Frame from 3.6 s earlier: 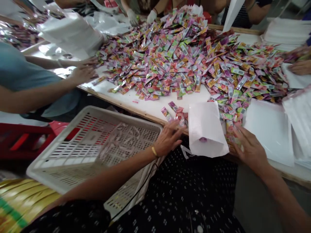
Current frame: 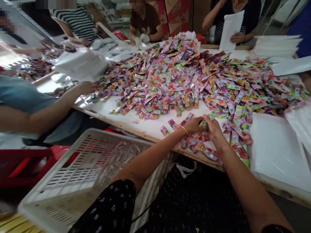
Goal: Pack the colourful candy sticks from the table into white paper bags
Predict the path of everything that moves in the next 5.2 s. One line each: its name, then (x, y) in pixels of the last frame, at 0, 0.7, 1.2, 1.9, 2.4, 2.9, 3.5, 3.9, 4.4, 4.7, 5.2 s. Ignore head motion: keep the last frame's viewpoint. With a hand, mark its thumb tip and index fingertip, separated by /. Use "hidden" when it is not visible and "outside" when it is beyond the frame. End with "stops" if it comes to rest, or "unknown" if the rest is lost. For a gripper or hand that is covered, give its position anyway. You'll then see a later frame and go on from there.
bunch of colourful candy sticks: (205, 124) (213, 128) (215, 126) (216, 127) (219, 130) (221, 130) (196, 121) (191, 113) (200, 113) (205, 121) (199, 121)
left hand: (206, 128)/(203, 124) (202, 125)/(200, 125) (208, 128)/(206, 128) (203, 118)/(205, 115) (185, 130)/(183, 125) (193, 137)/(194, 134) (199, 125)/(202, 119) (198, 123)/(196, 119) (204, 115)/(200, 117) (212, 128)/(209, 118) (208, 119)/(206, 120)
right hand: (205, 115)/(203, 117) (218, 123)/(212, 116) (218, 123)/(216, 116) (217, 116)/(219, 119) (218, 117)/(219, 121) (221, 117)/(222, 122) (214, 120)/(215, 120) (214, 121)/(215, 121) (208, 120)/(211, 117) (211, 119)/(211, 112) (245, 121)/(242, 114)

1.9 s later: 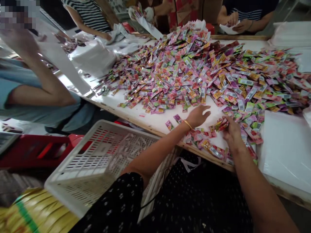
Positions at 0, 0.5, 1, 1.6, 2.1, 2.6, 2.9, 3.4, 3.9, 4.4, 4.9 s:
white paper bag: (287, 149) (287, 149) (287, 149) (287, 149) (287, 149) (287, 149) (287, 149) (287, 149) (294, 154) (251, 135) (221, 148)
bunch of colourful candy sticks: (223, 124) (226, 128) (227, 128) (202, 117) (196, 109) (206, 110) (212, 118) (205, 118) (205, 120) (213, 91) (213, 74)
left hand: (210, 114)/(211, 111) (190, 126)/(188, 121) (198, 133)/(199, 130) (205, 122)/(208, 116) (203, 120)/(201, 115) (210, 112)/(207, 113) (219, 125)/(216, 115) (214, 116)/(212, 117) (215, 117)/(216, 119) (229, 77)/(233, 84) (228, 82)/(222, 79)
right hand: (224, 113)/(226, 116) (225, 114)/(226, 119) (228, 114)/(229, 119) (221, 117)/(222, 117) (220, 118)/(222, 119) (215, 117)/(218, 114) (218, 116)/(218, 109) (255, 119)/(252, 112) (293, 126)/(295, 127) (239, 115)/(234, 119) (216, 122)/(214, 124)

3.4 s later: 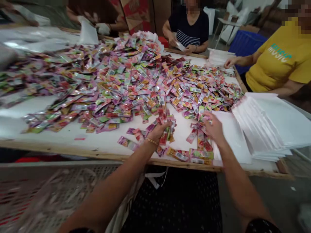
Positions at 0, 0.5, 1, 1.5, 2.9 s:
white paper bag: (232, 135) (231, 140) (197, 135) (178, 153) (169, 150)
bunch of colourful candy sticks: (166, 126) (166, 128) (160, 101) (161, 85) (167, 104)
left hand: (174, 122)/(174, 123) (174, 123)/(176, 125) (170, 89)/(176, 94) (175, 92)/(170, 89) (165, 104)/(163, 101)
right hand: (206, 119)/(204, 114) (229, 119)/(230, 120) (190, 119)/(187, 123) (173, 129)/(172, 131) (182, 100)/(185, 113)

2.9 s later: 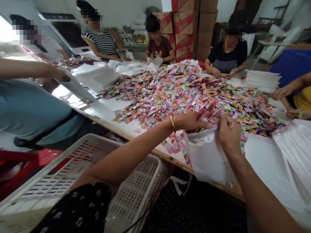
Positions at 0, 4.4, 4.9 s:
bunch of colourful candy sticks: (208, 118) (209, 167) (195, 145)
left hand: (207, 118)/(204, 115) (202, 169)/(204, 163) (196, 149)/(192, 147)

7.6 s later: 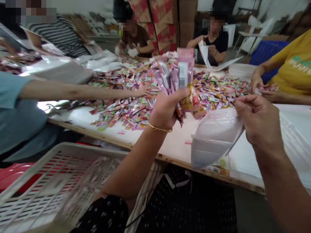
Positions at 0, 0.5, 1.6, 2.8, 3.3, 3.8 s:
white paper bag: (216, 136) hidden (206, 134) (199, 135) (199, 136) (201, 132)
bunch of colourful candy sticks: (176, 81) (211, 120) (211, 115) (207, 118) hidden hidden
left hand: (189, 91)/(189, 89) (208, 123)/(210, 119) (204, 120)/(206, 112) (198, 129)/(203, 127) (199, 127)/(203, 126) (197, 127)/(199, 128)
right hand: (236, 103)/(235, 103) (216, 110)/(216, 109) (228, 110)/(227, 110) (214, 113)/(212, 121) (214, 113)/(209, 116) (214, 112)/(210, 117)

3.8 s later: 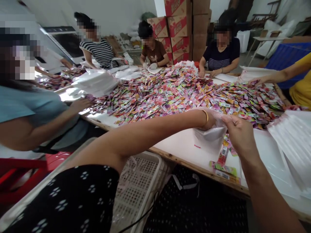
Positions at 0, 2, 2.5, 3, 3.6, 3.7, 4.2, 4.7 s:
white paper bag: (210, 135) (192, 122) (196, 155) (200, 153) (200, 154) (202, 157) (212, 164) (211, 157)
right hand: (223, 116)/(219, 120) (188, 108)/(187, 112) (202, 175)/(203, 178) (208, 176)/(208, 186) (210, 178)/(214, 185) (217, 180)/(221, 186) (242, 183)/(236, 169) (232, 183)/(223, 177)

